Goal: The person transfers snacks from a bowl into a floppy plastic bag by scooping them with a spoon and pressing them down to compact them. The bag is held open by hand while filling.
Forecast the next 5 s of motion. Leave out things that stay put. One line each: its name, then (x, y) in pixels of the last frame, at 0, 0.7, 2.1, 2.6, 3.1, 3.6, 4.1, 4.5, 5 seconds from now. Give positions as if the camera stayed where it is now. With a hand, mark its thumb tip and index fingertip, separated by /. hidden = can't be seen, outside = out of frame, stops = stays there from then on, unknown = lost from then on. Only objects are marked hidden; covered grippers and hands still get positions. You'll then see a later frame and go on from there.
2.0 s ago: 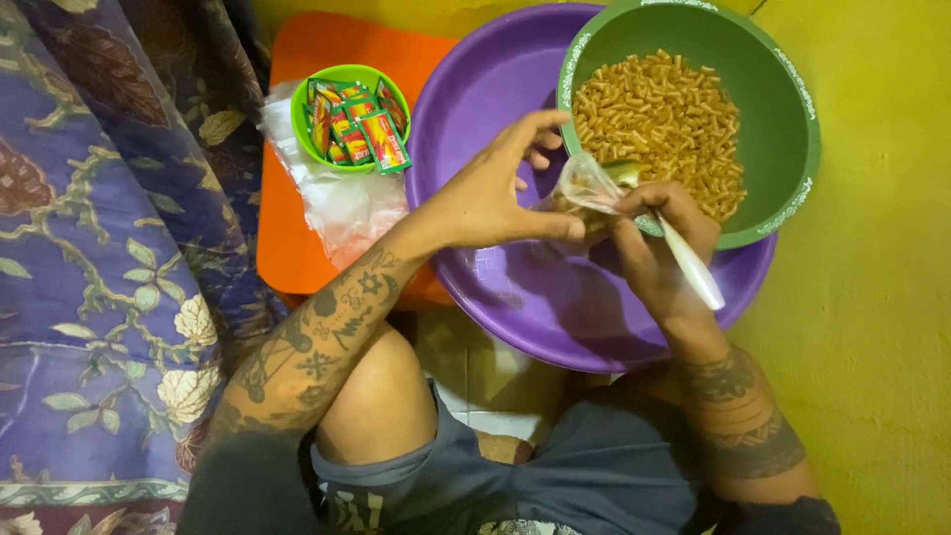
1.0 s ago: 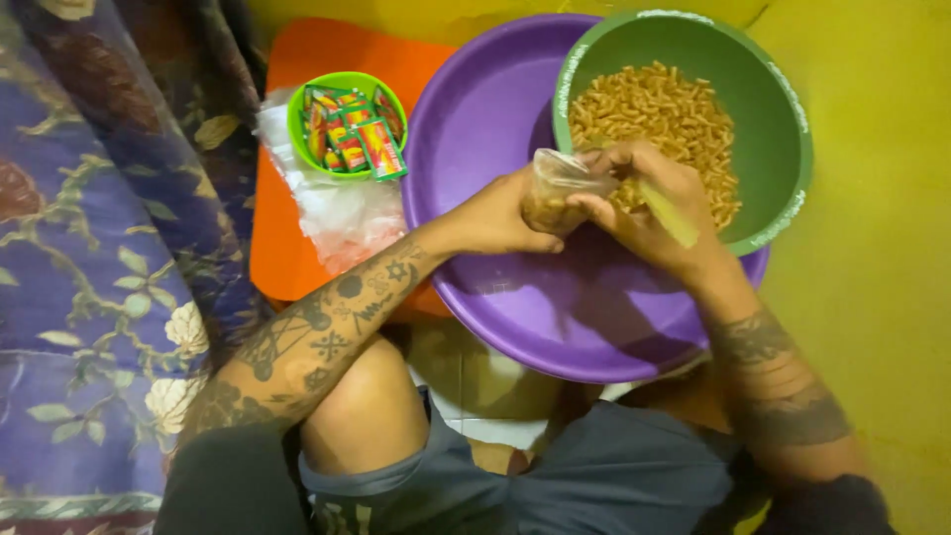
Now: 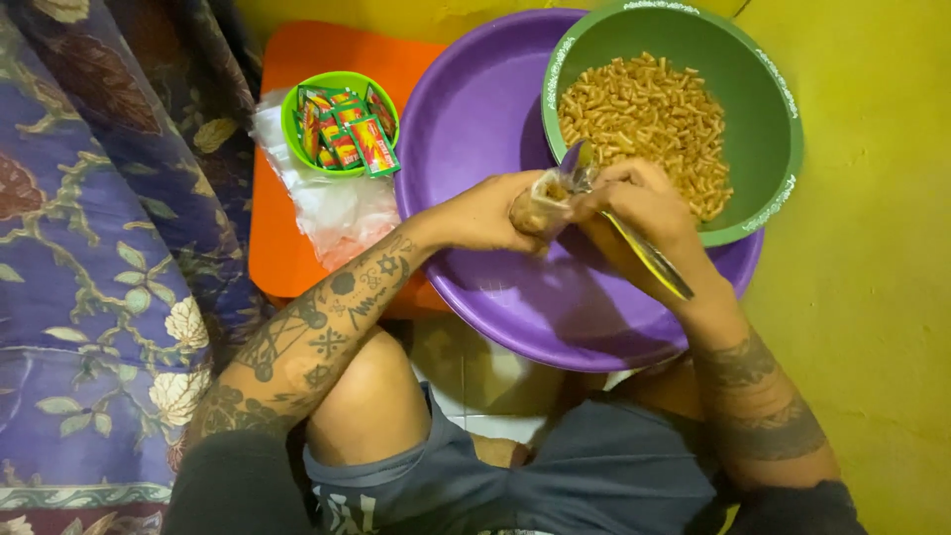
small clear plastic bag of snacks: (544, 205) (519, 136) (548, 209) (543, 201) (539, 201) stops
metal spoon: (621, 226) (709, 144) (731, 121) (651, 157) (621, 181) (603, 192) (603, 201) (603, 185) (597, 198)
left hand: (539, 259)/(559, 204) (528, 200)/(522, 142) (527, 259)/(540, 224) (544, 263)/(554, 220) (536, 263)/(555, 216) (533, 259)/(550, 210) (531, 259)/(545, 205) (538, 253)/(550, 202) (531, 259)/(546, 202)
right hand: (574, 209)/(577, 216) (690, 143)/(714, 170) (710, 108)/(688, 125) (621, 145)/(615, 140) (588, 178)/(579, 172) (565, 194)/(554, 193) (563, 197)/(557, 172) (571, 198)/(567, 186) (566, 203)/(564, 201)

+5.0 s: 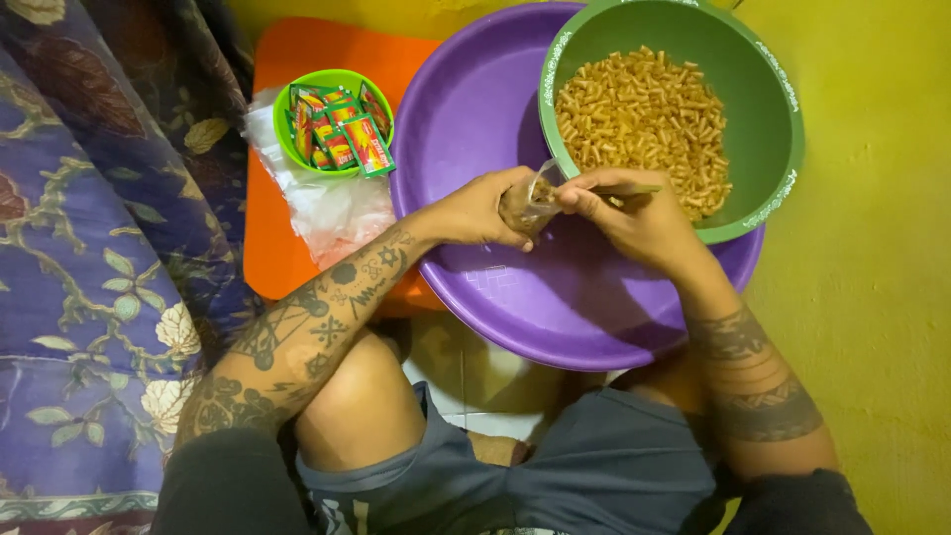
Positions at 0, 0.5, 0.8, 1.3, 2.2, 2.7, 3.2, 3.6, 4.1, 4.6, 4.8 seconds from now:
small clear plastic bag of snacks: (530, 201) (527, 202) (539, 198) (535, 199) (527, 195) (531, 181) (472, 112) (479, 119) (483, 123) (531, 181) (547, 194)
metal spoon: (594, 192) (587, 198) (602, 185) (595, 191) (580, 196) (740, 124) (708, 132) (710, 131) (720, 125) (727, 125) (687, 134)
left hand: (529, 254)/(543, 198) (541, 259)/(556, 195) (539, 261)/(555, 199) (535, 258)/(549, 199) (538, 247)/(553, 191) (517, 234)/(535, 181) (483, 158)/(464, 116) (487, 162)/(474, 124) (489, 167)/(481, 129) (521, 238)/(539, 192) (530, 245)/(552, 205)
right hand: (564, 197)/(561, 195) (559, 203)/(557, 199) (578, 192)/(573, 187) (567, 196)/(561, 195) (561, 198)/(553, 198) (743, 116)/(740, 120) (702, 117)/(690, 122) (712, 119)/(695, 143) (727, 104)/(705, 131) (741, 96)/(711, 118) (696, 107)/(669, 131)

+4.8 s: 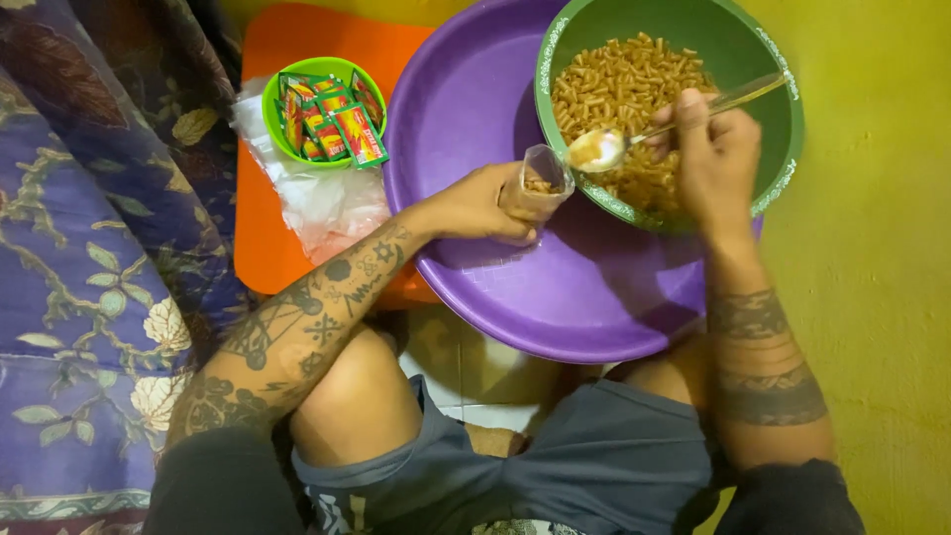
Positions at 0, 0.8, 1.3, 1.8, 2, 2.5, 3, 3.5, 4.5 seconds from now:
metal spoon: (678, 122) (616, 160) (607, 162) (600, 171) (585, 184) (582, 190) (591, 183) (603, 174) (602, 174)
right hand: (686, 94)/(660, 119) (625, 156)/(597, 153) (604, 166)/(588, 157) (589, 174)/(574, 166) (571, 193)/(555, 187) (565, 202)/(554, 193) (580, 191)/(566, 182) (594, 178)/(579, 168) (589, 176)/(575, 169)

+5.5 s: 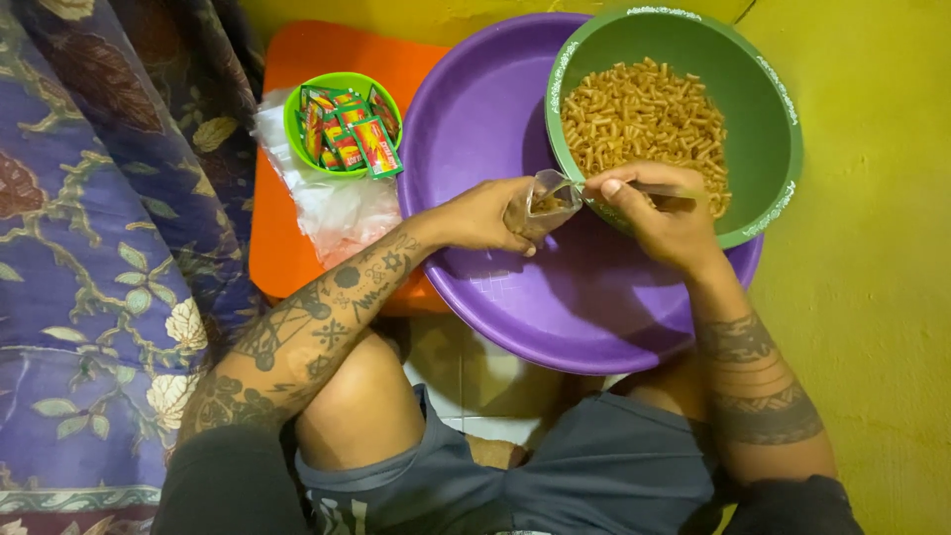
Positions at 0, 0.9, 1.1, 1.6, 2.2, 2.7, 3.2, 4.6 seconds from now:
metal spoon: (612, 186) (613, 190) (593, 204) (593, 206) (615, 190) (607, 196) (609, 196) (597, 195)
right hand: (604, 187)/(589, 181) (595, 191)/(581, 187) (571, 209)/(559, 204) (573, 211)/(564, 208) (596, 190)/(583, 187) (582, 198)/(570, 195) (583, 197)/(569, 192) (574, 197)/(561, 194)

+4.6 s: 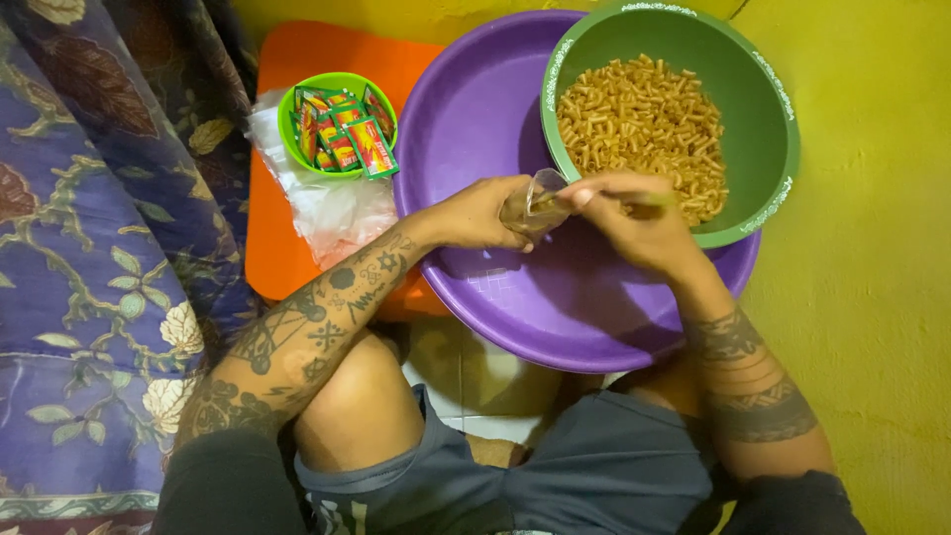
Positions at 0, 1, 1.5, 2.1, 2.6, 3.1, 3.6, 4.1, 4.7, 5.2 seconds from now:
small clear plastic bag of snacks: (535, 205) (531, 205) (538, 202) (511, 145) (526, 166) (541, 205) (540, 203) (539, 208) stops
metal spoon: (597, 195) (586, 208) (705, 123) (688, 143) (726, 134) (689, 146) (630, 183) (609, 201) stops
left hand: (531, 254)/(543, 205) (532, 260)/(543, 210) (520, 245)/(542, 202) (512, 184)/(505, 150) (525, 213)/(534, 167) (538, 252)/(549, 210) (546, 258)/(557, 215) (536, 258)/(551, 208) stops
right hand: (574, 196)/(561, 193) (561, 212)/(551, 210) (717, 110)/(688, 113) (681, 136)/(672, 142) (753, 114)/(712, 129) (717, 120)/(669, 135) (622, 177)/(594, 172) (600, 209)/(577, 203) stops

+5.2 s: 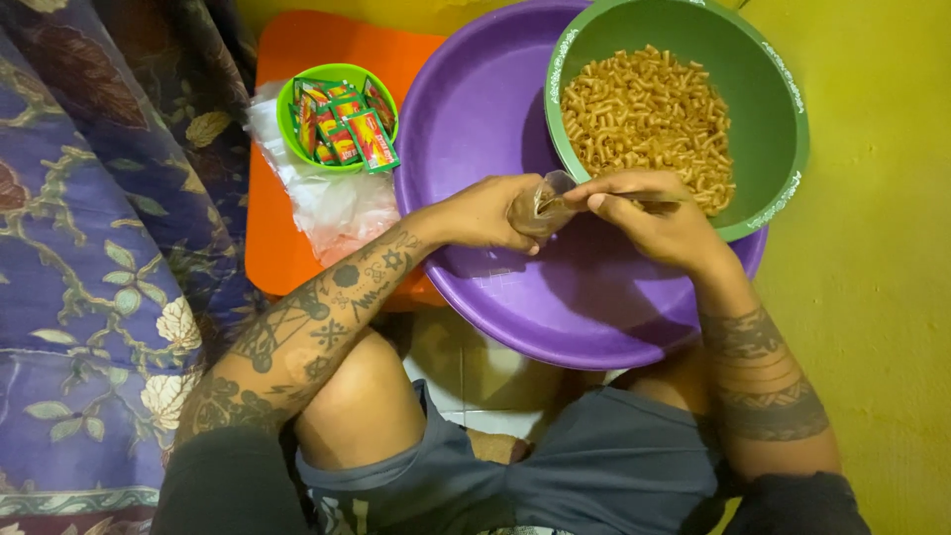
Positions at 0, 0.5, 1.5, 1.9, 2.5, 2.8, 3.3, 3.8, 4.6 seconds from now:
metal spoon: (609, 201) (628, 191) (629, 184) (628, 185) (592, 204) (621, 192) (613, 193) (600, 195) (596, 196)
left hand: (536, 259)/(553, 208) (539, 260)/(555, 209) (546, 244)/(559, 188) (543, 243)/(558, 186) (533, 256)/(554, 196) (537, 260)/(558, 205) (534, 258)/(546, 209) (535, 257)/(541, 209) (532, 254)/(547, 201)
right hand: (595, 201)/(571, 196) (608, 196)/(584, 189) (615, 185)/(590, 176) (608, 186)/(586, 179) (572, 211)/(551, 206) (593, 190)/(572, 186) (586, 202)/(569, 190) (574, 202)/(560, 193) (574, 207)/(561, 199)

